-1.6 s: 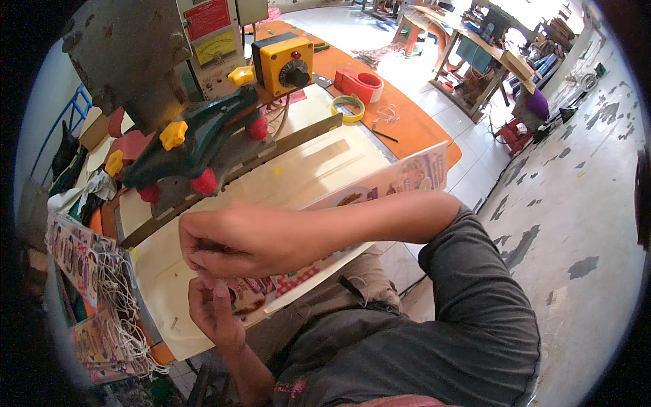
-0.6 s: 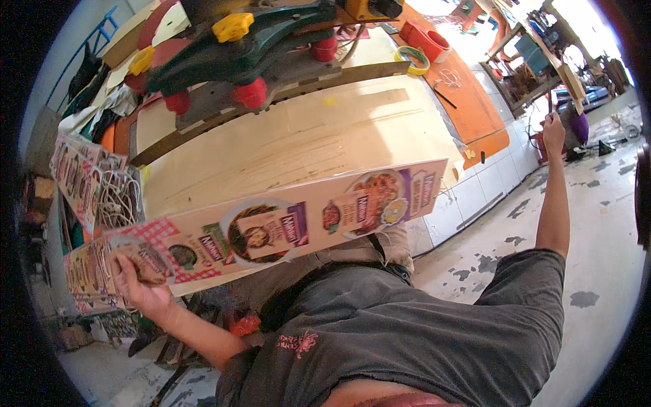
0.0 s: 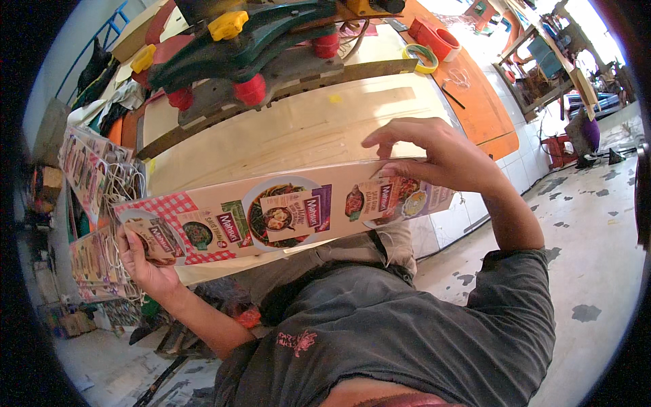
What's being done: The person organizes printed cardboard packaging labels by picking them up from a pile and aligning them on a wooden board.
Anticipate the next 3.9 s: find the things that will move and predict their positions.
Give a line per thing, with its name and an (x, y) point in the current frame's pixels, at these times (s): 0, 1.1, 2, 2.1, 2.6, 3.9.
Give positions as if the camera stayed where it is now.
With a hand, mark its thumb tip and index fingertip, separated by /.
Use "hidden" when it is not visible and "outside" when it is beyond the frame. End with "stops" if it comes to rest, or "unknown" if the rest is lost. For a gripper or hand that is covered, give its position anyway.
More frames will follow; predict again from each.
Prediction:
long pink printed label: (295, 211) (243, 209) (285, 199) (285, 198) (286, 198) (291, 194)
thin clear plastic trim scraps: (458, 78) (458, 78) (458, 78) (458, 78) (486, 119) (490, 149)
left hand: (129, 237)/(127, 224) (113, 265)/(113, 256) (152, 232)/(145, 216) (156, 231)/(148, 215) (154, 230)/(145, 214) (151, 232)/(142, 216)
right hand: (389, 169)/(376, 146) (545, 117)/(547, 118) (484, 90)/(482, 80) (467, 85)/(464, 72) (494, 122)/(491, 118) (489, 154)/(493, 157)

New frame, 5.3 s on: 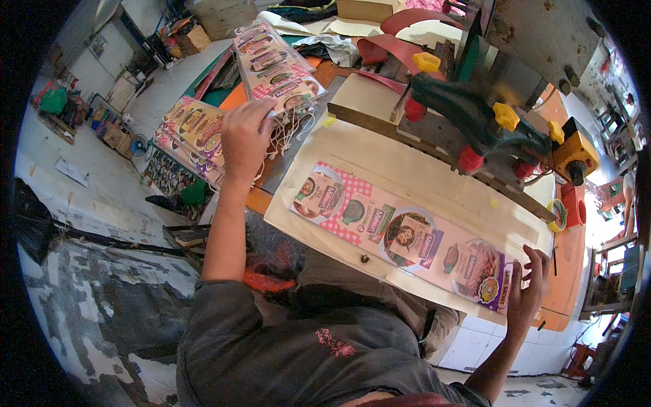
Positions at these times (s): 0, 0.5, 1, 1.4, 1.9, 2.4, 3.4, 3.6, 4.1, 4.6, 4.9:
long pink printed label: (271, 63) (277, 70) (275, 68) (271, 69) (184, 86) (165, 132) (321, 243) (347, 261) (400, 241) (428, 233) (437, 222)
left hand: (267, 118)/(270, 102) (276, 131)/(266, 107) (273, 123)/(287, 111) (279, 116)/(283, 103) (173, 190)/(171, 173) (148, 221)/(155, 209) (176, 194)/(193, 192) (188, 185)/(208, 189) (232, 173)/(250, 169) (306, 179)/(302, 147) (332, 165)/(336, 148)
right hand: (521, 264)/(528, 248) (481, 250)/(484, 237) (462, 255)/(464, 245) (456, 259)/(457, 252) (451, 258)/(451, 247) (446, 257)/(446, 246) (513, 276)/(519, 257) (536, 274)/(532, 250) (544, 272)/(553, 256) (553, 286)/(550, 279) (550, 276)/(550, 264)

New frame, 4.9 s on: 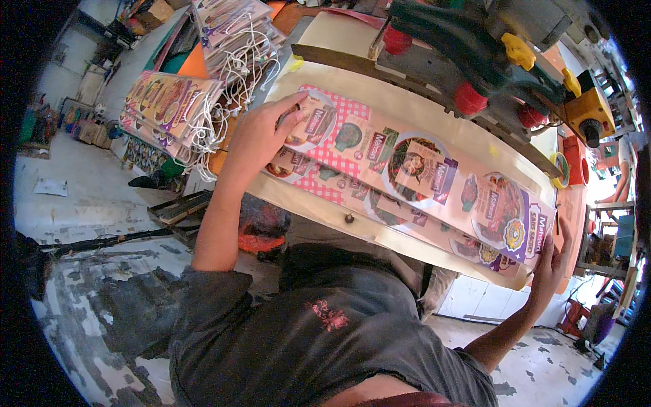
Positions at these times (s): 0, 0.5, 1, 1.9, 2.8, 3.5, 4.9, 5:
long pink printed label: (427, 171) (417, 140) stops
left hand: (297, 115)/(301, 95) (298, 92)/(295, 82) (281, 87)/(282, 77) (279, 88)/(280, 77) (285, 91)/(288, 81) (295, 91)/(295, 80) (282, 107)/(281, 97) (283, 107)/(281, 97)
right hand: (552, 235)/(551, 221) (537, 202)/(537, 189) (524, 197)/(524, 185) (523, 193)/(524, 183) (528, 194)/(528, 183) (531, 197)/(530, 186) (524, 212)/(525, 197) (525, 212)/(526, 196)

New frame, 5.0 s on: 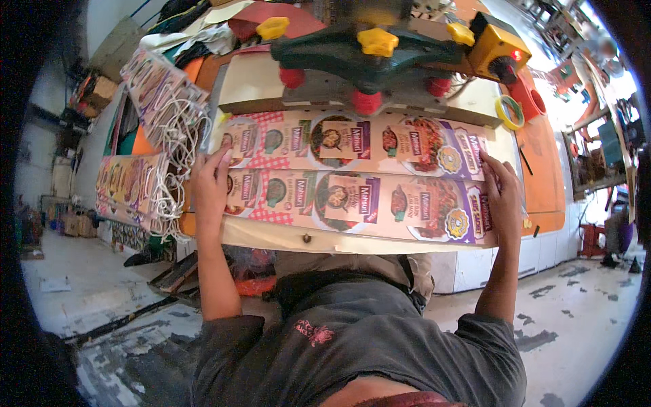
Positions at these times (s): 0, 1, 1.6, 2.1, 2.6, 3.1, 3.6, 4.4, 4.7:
long pink printed label: (348, 140) (351, 140) (352, 140) (351, 139) (351, 140) (352, 140) (362, 165) (427, 201) (430, 206)
left hand: (226, 156)/(223, 146) (222, 156)/(220, 148) (227, 147)/(226, 131) (230, 143)/(226, 133) (230, 144)/(226, 131) (228, 143)/(224, 133) (219, 162)/(205, 143) (300, 231)/(300, 181) (317, 239)/(318, 186)
right hand: (487, 169)/(484, 153) (486, 169)/(484, 156) (480, 167)/(483, 148) (479, 164)/(482, 148) (480, 164)/(482, 149) (491, 163)/(490, 149) (509, 188)/(515, 162) (419, 178)/(409, 147) (366, 165)/(349, 131)

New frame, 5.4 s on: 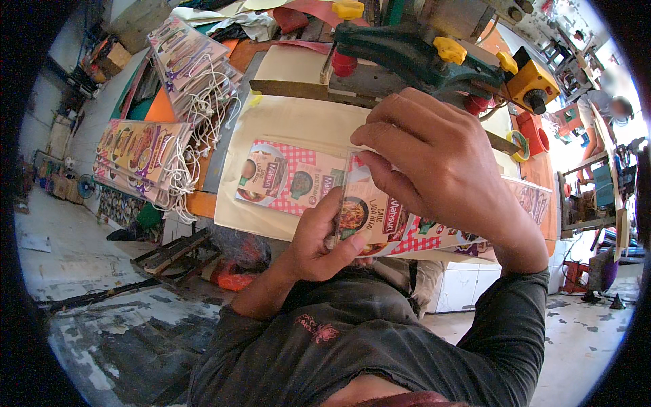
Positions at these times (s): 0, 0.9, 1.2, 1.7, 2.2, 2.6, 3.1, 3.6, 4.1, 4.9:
long pink printed label: (453, 216) (451, 199) (437, 201) (428, 208) (423, 195) (424, 201) (407, 197) (341, 166) (337, 165) (344, 189)
thin clear plastic trim strip: hidden hidden (486, 173) (588, 200) (559, 192) (507, 180) (560, 186) (594, 238) (591, 216) (525, 227)
left hand: (359, 236)/(366, 189) (323, 212)/(326, 185) (303, 202)/(294, 176) (279, 204)/(270, 180) (265, 196)/(254, 171) (264, 201)/(251, 174) (246, 203)/(235, 177) (182, 182)/(174, 161) (179, 180)/(171, 160) (182, 180)/(182, 158)
right hand: (382, 157)/(376, 140) (558, 115)/(537, 123) (506, 200)/(507, 193) (620, 199)/(622, 203) (512, 197)/(517, 175) (510, 183)/(509, 181) (582, 183)/(577, 182) (598, 235)/(596, 240) (614, 220)/(610, 219) (526, 197)/(513, 195)

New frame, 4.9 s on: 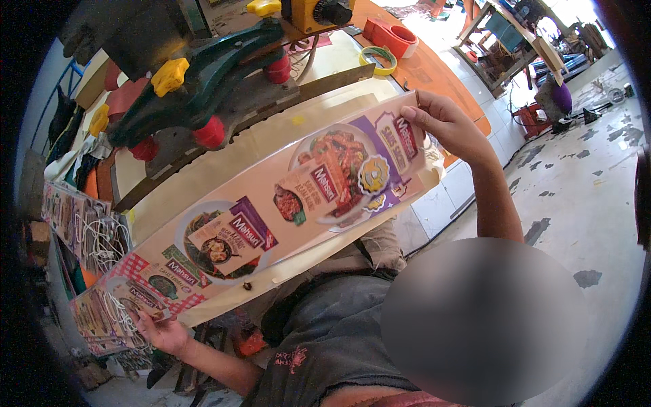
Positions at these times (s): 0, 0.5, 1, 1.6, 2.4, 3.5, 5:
long pink printed label: (247, 227) (256, 242) (271, 227) (273, 229) (268, 228) stops
thin clear plastic trim strip: (432, 137) (432, 109) (439, 108) (448, 129) (442, 145) hidden hidden
left hand: (139, 316)/(127, 299) (141, 319)/(129, 299) (164, 284)/(151, 268) (167, 278)/(159, 262) (164, 277)/(147, 264) (118, 316)/(113, 316) (37, 255)/(46, 247)
right hand: (409, 110)/(398, 115) (410, 143)/(402, 149) (450, 116)/(449, 110) (455, 150)/(459, 148) (457, 152)/(458, 149) (403, 128)/(402, 132) (399, 140)/(397, 145)

